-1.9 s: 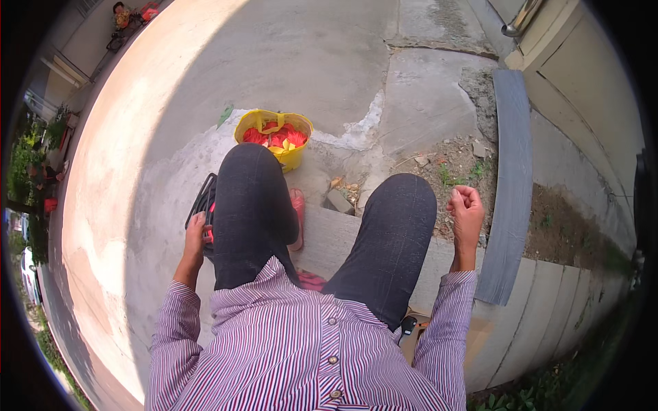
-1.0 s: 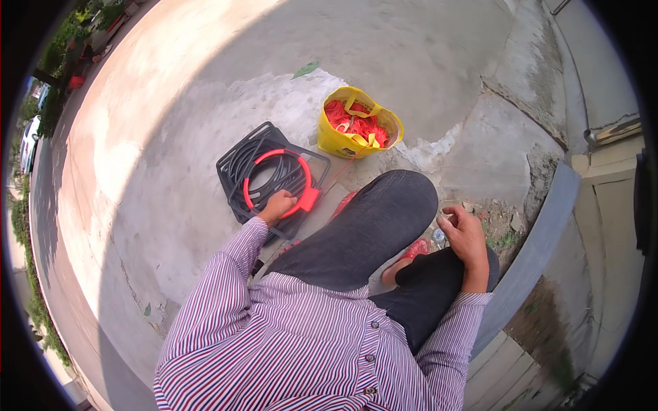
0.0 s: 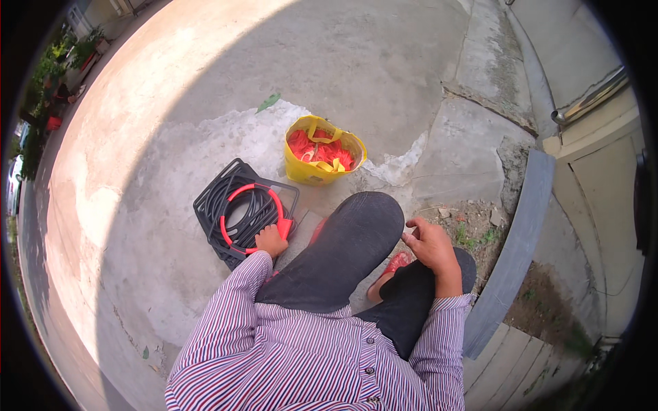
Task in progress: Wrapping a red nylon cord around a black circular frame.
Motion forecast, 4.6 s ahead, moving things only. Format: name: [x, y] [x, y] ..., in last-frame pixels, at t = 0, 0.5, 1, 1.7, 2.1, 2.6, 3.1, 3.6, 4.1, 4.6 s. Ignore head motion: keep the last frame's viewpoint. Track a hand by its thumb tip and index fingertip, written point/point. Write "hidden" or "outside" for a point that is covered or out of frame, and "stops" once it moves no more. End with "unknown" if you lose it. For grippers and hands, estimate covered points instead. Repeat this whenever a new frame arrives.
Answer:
black square frame with red-wrapped ring: [252, 218] [245, 213] [218, 119] outside hidden outside [227, 136] [278, 229] [301, 234] [296, 247]
bundle of red nylon cord: hidden hidden hidden [346, 190] [411, 227] [379, 268] [329, 301] [376, 309] [407, 318] [379, 305]
left hand: [282, 241]/[273, 231] [273, 234]/[268, 228] [271, 178]/[259, 159] [330, 66]/[313, 28] [466, 24]/outside [439, 141]/[438, 39] [291, 217]/[283, 160] [328, 291]/[324, 270] [332, 288]/[334, 292] [334, 284]/[342, 288]
right hand: [404, 237]/[411, 226] [401, 234]/[408, 225] [391, 225]/[398, 216] [395, 206]/[407, 192] [406, 198]/[436, 174] [374, 238]/[410, 202] [324, 310]/[325, 281] [415, 297]/[395, 282] [412, 311]/[414, 291] [370, 293]/[372, 290]

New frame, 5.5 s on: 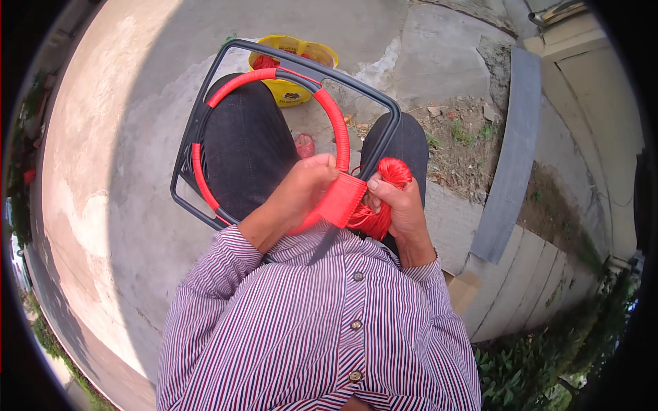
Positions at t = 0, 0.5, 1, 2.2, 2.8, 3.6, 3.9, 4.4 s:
bundle of red nylon cord: [380, 199] [383, 199] [381, 199] [455, 239] [453, 186] [332, 134] [363, 158] [494, 239]
left hand: [336, 173]/[345, 170] [333, 173]/[352, 168] [338, 166]/[349, 164] [348, 162]/[356, 171] [333, 149]/[346, 150] [339, 181]/[353, 157] [342, 179]/[356, 164] [339, 174]/[351, 155]
right hand: [372, 181]/[373, 183] [375, 184]/[376, 186] [372, 185]/[375, 186] [466, 233]/[460, 228] [450, 192]/[458, 171] [360, 188]/[366, 169] [389, 182]/[391, 166] [525, 231]/[520, 214]

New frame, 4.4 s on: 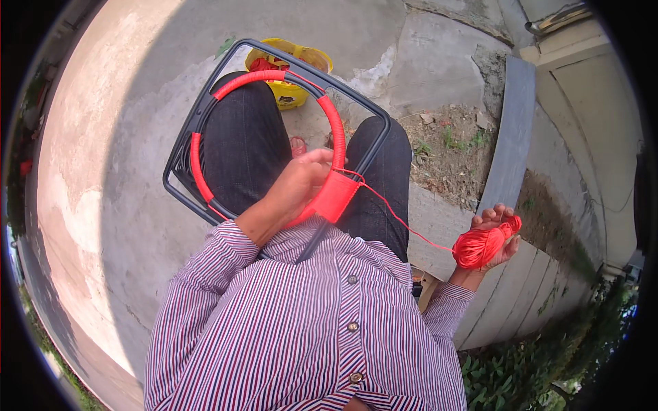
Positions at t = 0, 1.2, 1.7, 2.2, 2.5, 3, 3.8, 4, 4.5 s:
bundle of red nylon cord: [483, 244] [502, 273] [377, 234] [321, 151] [384, 167] [476, 254] [416, 224] [416, 228] [416, 231]
left hand: [329, 174]/[342, 157] [326, 162]/[339, 166] [328, 156]/[350, 162] [327, 165]/[317, 142] [333, 178]/[326, 145] [320, 148]/[327, 144] [327, 172]/[349, 168] [330, 172]/[350, 168] [334, 164]/[349, 163]
right hand: [515, 235]/[510, 218] [521, 275]/[516, 273] [350, 221]/[348, 187] [367, 173]/[393, 133] [410, 173]/[406, 157] [498, 238]/[493, 236] [411, 201]/[409, 209] [413, 205]/[410, 212] [414, 207]/[411, 215]

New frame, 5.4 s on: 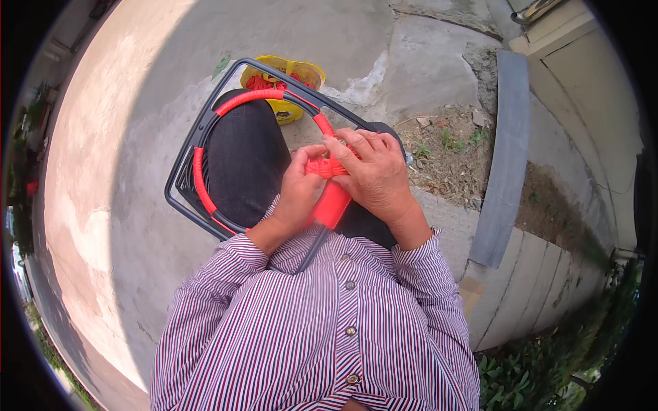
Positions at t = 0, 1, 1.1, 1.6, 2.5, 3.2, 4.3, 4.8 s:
bundle of red nylon cord: [327, 166] [484, 246] [482, 237] [373, 207] [377, 213] [386, 225] [426, 239] [463, 244]
left hand: [319, 172]/[324, 145] [323, 164]/[338, 164] [323, 161]/[339, 164] [318, 157]/[336, 169] [323, 177]/[335, 171] [344, 196]/[349, 180] [326, 171]/[341, 174] [328, 170]/[345, 173]
right hand: [346, 170]/[341, 144] [500, 234]/[485, 216] [501, 228]/[487, 209] [360, 186]/[365, 173] [367, 193]/[373, 183] [383, 210]/[384, 198] [438, 217]/[439, 211] [483, 248]/[486, 224]

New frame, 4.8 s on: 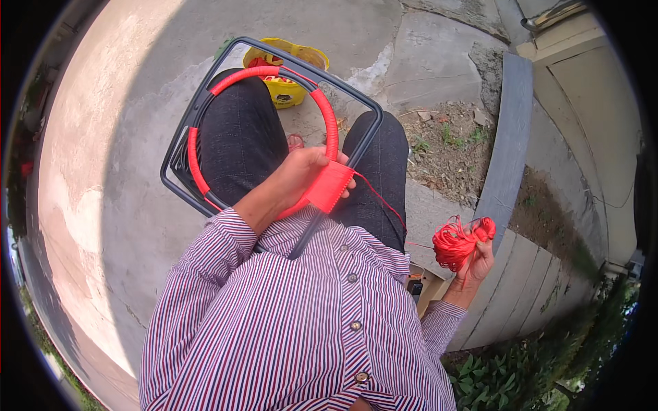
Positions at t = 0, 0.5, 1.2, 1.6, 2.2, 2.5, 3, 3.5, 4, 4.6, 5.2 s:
bundle of red nylon cord: [460, 241] [363, 205] [339, 159] [339, 159] [413, 216] [461, 238] [360, 186] [471, 247] [368, 221] [370, 207] [371, 208]
left hand: [329, 157]/[346, 161] [328, 148]/[346, 154] [332, 146]/[327, 141] [354, 183]/[352, 149] [313, 144]/[320, 143] [318, 141]/[332, 145] [298, 132]/[325, 146] [317, 172]/[343, 160] [324, 175]/[347, 163] stops
right hand: [479, 246]/[483, 223] [338, 186]/[364, 138] [391, 159]/[412, 130] [344, 170]/[348, 140] [418, 211]/[413, 208] [485, 228]/[477, 225] [353, 206]/[368, 193] [479, 234]/[481, 234] [351, 211]/[347, 206] [363, 183]/[362, 184] [363, 184]/[362, 186]

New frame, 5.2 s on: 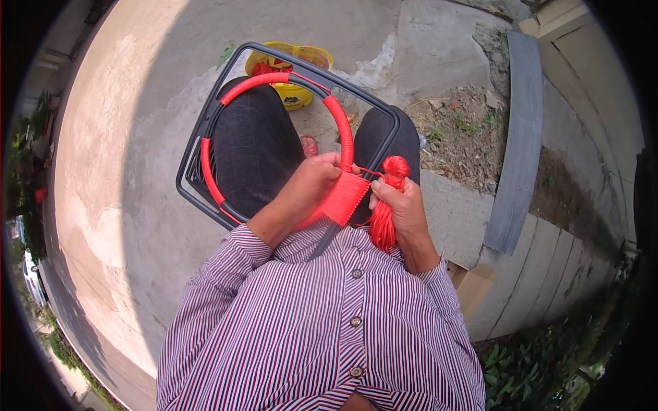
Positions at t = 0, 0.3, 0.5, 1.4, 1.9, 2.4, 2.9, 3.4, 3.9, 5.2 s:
bundle of red nylon cord: [387, 206] [387, 206] [385, 206] [386, 207] [386, 206] [386, 205] [390, 206] [404, 214] [417, 223] [454, 219]
left hand: [339, 174]/[357, 166] [338, 174]/[354, 167] [338, 175]/[352, 168] [340, 173]/[355, 166] [337, 171]/[357, 162] [339, 169]/[355, 166] [338, 174]/[357, 164] [340, 171]/[356, 165] [338, 168]/[357, 165] [336, 154]/[361, 169]

